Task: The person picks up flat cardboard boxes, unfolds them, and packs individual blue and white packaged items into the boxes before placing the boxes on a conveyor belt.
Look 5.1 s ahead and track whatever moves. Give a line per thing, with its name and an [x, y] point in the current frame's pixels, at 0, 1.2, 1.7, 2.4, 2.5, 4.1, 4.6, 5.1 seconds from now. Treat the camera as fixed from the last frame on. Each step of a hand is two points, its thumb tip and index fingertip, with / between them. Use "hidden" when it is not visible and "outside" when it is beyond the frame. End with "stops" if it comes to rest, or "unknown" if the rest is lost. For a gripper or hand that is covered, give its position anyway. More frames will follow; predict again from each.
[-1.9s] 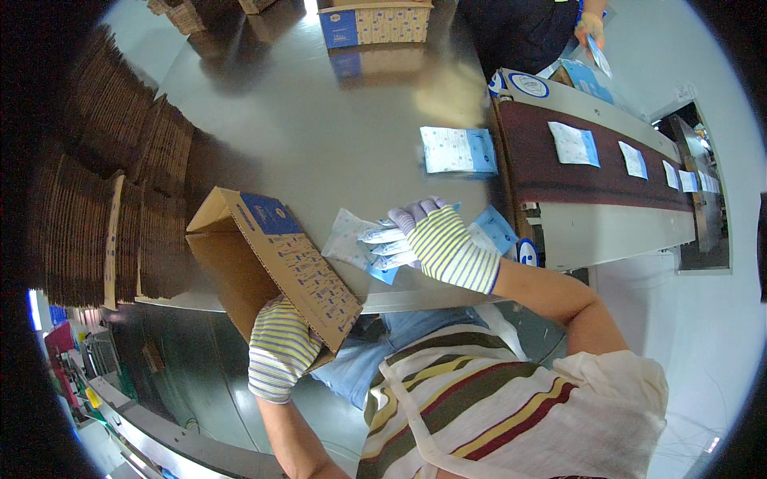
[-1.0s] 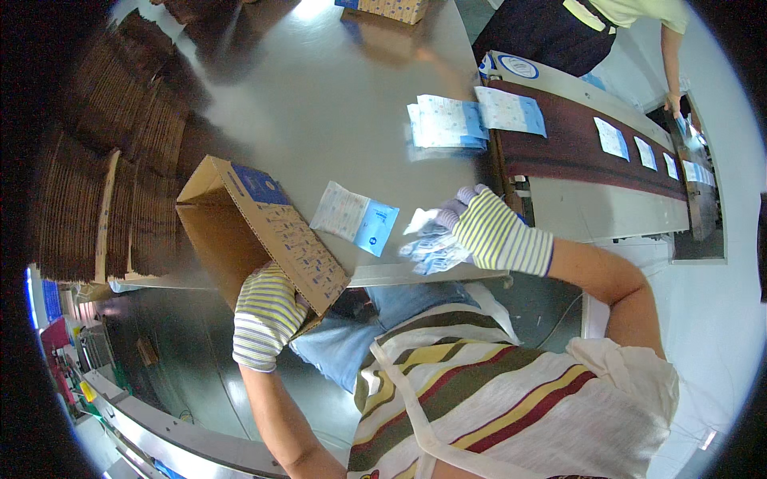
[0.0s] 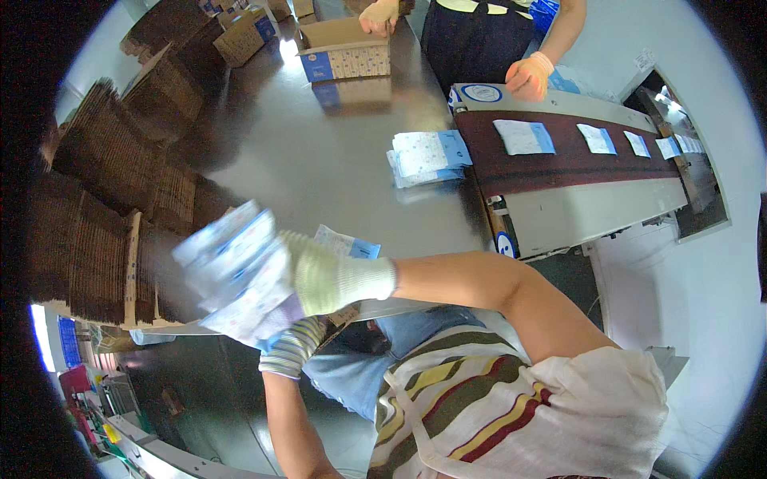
brown cardboard box with blue print: [333, 316] [312, 293] [317, 294] [317, 293] [315, 292] [363, 281] [330, 309] [280, 204]
bunch of blue and white packets: [237, 273] [340, 341] [348, 342] [356, 334] [355, 335] [380, 321] [357, 357] [282, 222]
single blue and white packet: [346, 245] [381, 268] hidden hidden hidden hidden hidden hidden
bunch of blue and white packets: [428, 157] [428, 157] [475, 155] [430, 237] [424, 234] [280, 238] [297, 274] [267, 173]
left hand: [300, 318]/[292, 316] [332, 276]/[324, 273] [337, 280]/[325, 272] [334, 274]/[327, 271] [331, 275]/[324, 272] [363, 265]/[357, 261] [287, 360]/[286, 332] [350, 365]/[336, 348]
right hand: [268, 305]/[242, 270] [396, 281]/[393, 252] [495, 156]/[483, 129] [450, 258]/[435, 216] [448, 254]/[428, 213] [303, 269]/[254, 193] [325, 267]/[308, 247] [289, 255]/[269, 227]

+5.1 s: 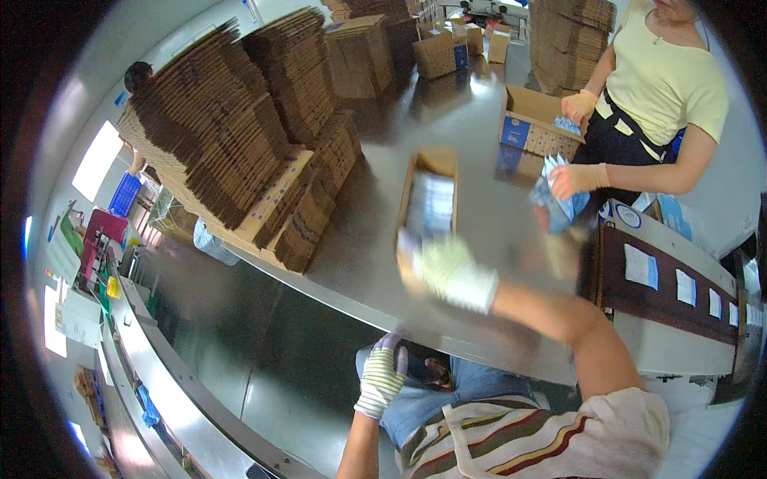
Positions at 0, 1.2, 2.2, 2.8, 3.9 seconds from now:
brown cardboard box with blue print: hidden [167, 69] [434, 296] [434, 304] [430, 291]
left hand: [404, 349]/[401, 332] [169, 80]/[162, 70] [350, 328]/[335, 314] [387, 318]/[355, 280] [429, 278]/[418, 293]
right hand: [419, 251]/[414, 225] [442, 263]/[446, 248] [521, 205]/[501, 199] [499, 241]/[500, 214] [458, 252]/[468, 246]

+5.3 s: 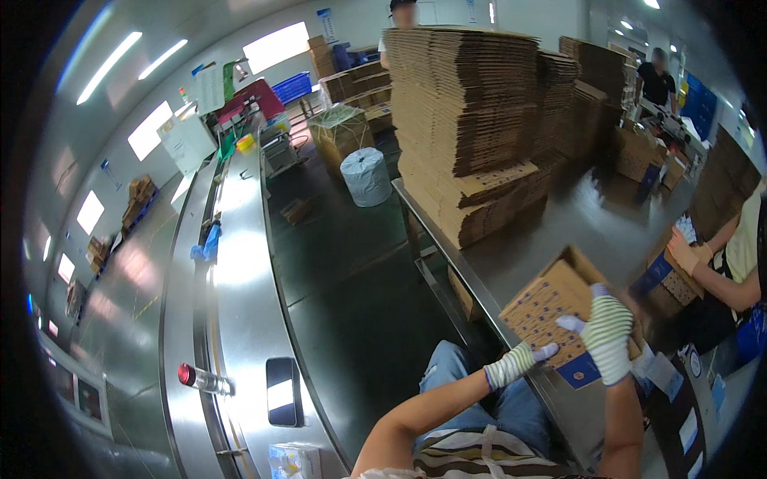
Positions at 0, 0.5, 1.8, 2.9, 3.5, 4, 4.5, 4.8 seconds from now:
brown cardboard box with blue print: [568, 316] [562, 321] [544, 298] [543, 295] [543, 294] [530, 289] [540, 290] [533, 301]
bunch of blue and white packets: hidden [643, 359] [643, 359] [635, 352] [612, 310] [617, 302] [584, 348] [611, 286]
left hand: [552, 347]/[553, 333] [480, 320]/[479, 295] [524, 359]/[531, 340] [522, 356]/[523, 343] [526, 355]/[543, 337] [524, 356]/[533, 337] [530, 357]/[550, 337] [535, 354]/[555, 338]
right hand: [560, 321]/[586, 298] [530, 337]/[554, 327] [633, 468]/[643, 444] [636, 372]/[645, 351] [602, 314]/[603, 302] [600, 316]/[608, 302] [570, 375]/[585, 331] [604, 299]/[595, 270]

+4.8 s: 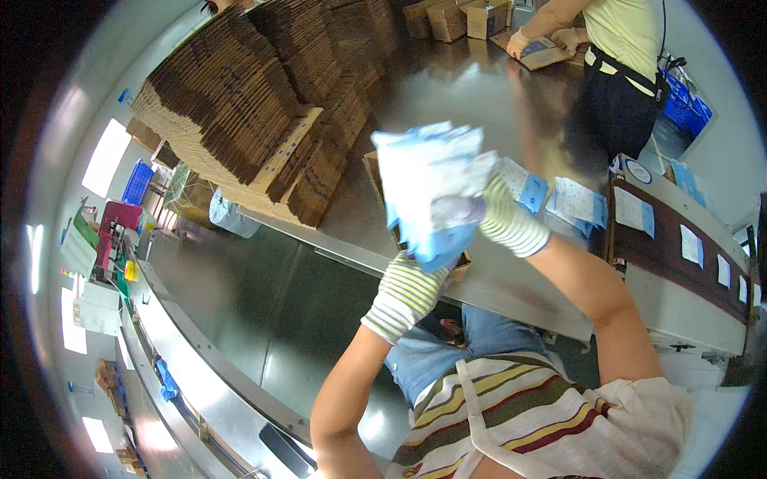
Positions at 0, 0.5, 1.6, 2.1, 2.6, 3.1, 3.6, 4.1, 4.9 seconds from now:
brown cardboard box with blue print: [410, 228] [414, 218] [411, 222] [416, 235] [426, 228] [401, 234] [410, 239] stops
bunch of blue and white packets: [431, 192] [414, 236] [425, 272] [436, 279] [437, 264] [406, 281] [416, 287] [422, 287] [423, 287]
bunch of blue and white packets: [576, 205] [576, 205] [528, 231] [363, 191] [416, 205] [407, 247] [423, 257] stops
bunch of blue and white packets: hidden hidden hidden hidden [581, 208] [581, 208] [566, 223] [480, 198] [459, 188]
left hand: [445, 279]/[454, 251] [401, 183]/[402, 168] [433, 247]/[426, 245] [445, 252]/[446, 243] [415, 158]/[408, 160] [407, 221]/[399, 214] [420, 231]/[415, 227] stops
right hand: [451, 200]/[429, 169] [441, 257]/[418, 214] [533, 253]/[537, 209] [387, 212]/[394, 166] [428, 220]/[425, 161] [590, 169]/[592, 159] [579, 245]/[584, 215] [492, 213]/[496, 181] [479, 199]/[482, 169]

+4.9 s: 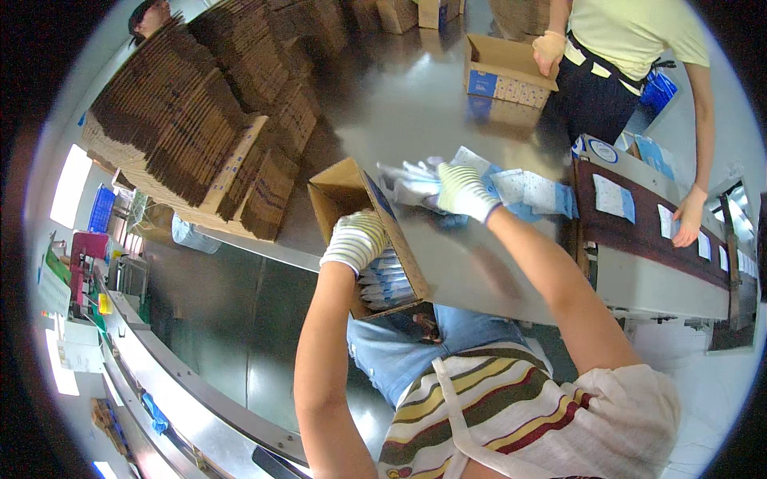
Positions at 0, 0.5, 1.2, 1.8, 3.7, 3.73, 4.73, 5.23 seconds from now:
brown cardboard box with blue print: [368, 237] [370, 235] [372, 235] [399, 249] [389, 121] [397, 93] [403, 11] [403, 11]
brown cardboard box with blue print: hidden hidden hidden hidden hidden hidden [110, 78] [67, 141]
bunch of blue and white packets: [387, 291] [389, 289] [396, 288] [417, 295] hidden hidden hidden hidden
bunch of blue and white packets: [381, 265] [384, 263] [388, 262] [415, 279] hidden hidden hidden hidden
bunch of blue and white packets: [413, 184] [456, 211] [436, 183] [356, 190] [397, 93] [403, 70] outside outside
left hand: [381, 228]/[377, 224] [386, 226]/[381, 222] [392, 228]/[387, 225] [416, 246]/[401, 229] [354, 289]/[344, 267] [352, 293]/[340, 271] [115, 99]/[107, 98] [98, 362]/[77, 362]
right hand: [435, 192]/[437, 161] [465, 196]/[451, 184] [448, 222]/[425, 188] [376, 203]/[368, 171] [371, 149]/[359, 124] [373, 129]/[365, 100] [409, 263]/[407, 242] [402, 245]/[403, 222]

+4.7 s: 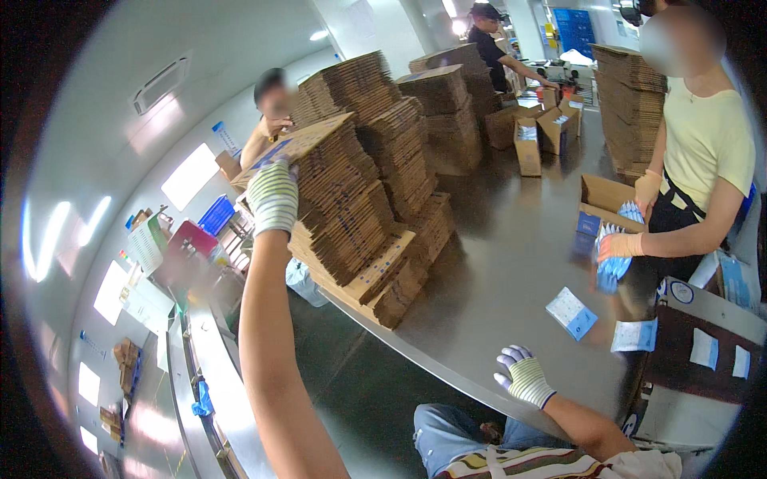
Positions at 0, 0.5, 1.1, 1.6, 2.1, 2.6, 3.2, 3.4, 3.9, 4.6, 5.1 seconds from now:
brown cardboard box with blue print: [294, 146] [265, 196] [474, 379] [502, 357] [508, 353] [502, 350] [489, 353] [489, 362] [504, 361] [491, 346] [502, 345]
left hand: [299, 168]/[288, 161] [240, 356]/[212, 343] [386, 365]/[390, 357] [454, 383]/[467, 356] [483, 378]/[465, 370] [520, 380]/[513, 351] [487, 397]/[488, 378] [483, 408]/[489, 395] [449, 420]/[458, 397] [501, 407]/[488, 396] [515, 398]/[499, 394]
right hand: [501, 375]/[505, 358] [501, 360]/[506, 341] [535, 342]/[538, 326] [523, 333]/[534, 314] [527, 375]/[539, 352] [531, 339]/[533, 330] [477, 373]/[483, 340] [475, 384]/[476, 358] [488, 387]/[501, 374] [521, 395]/[525, 378] [626, 329]/[622, 313]

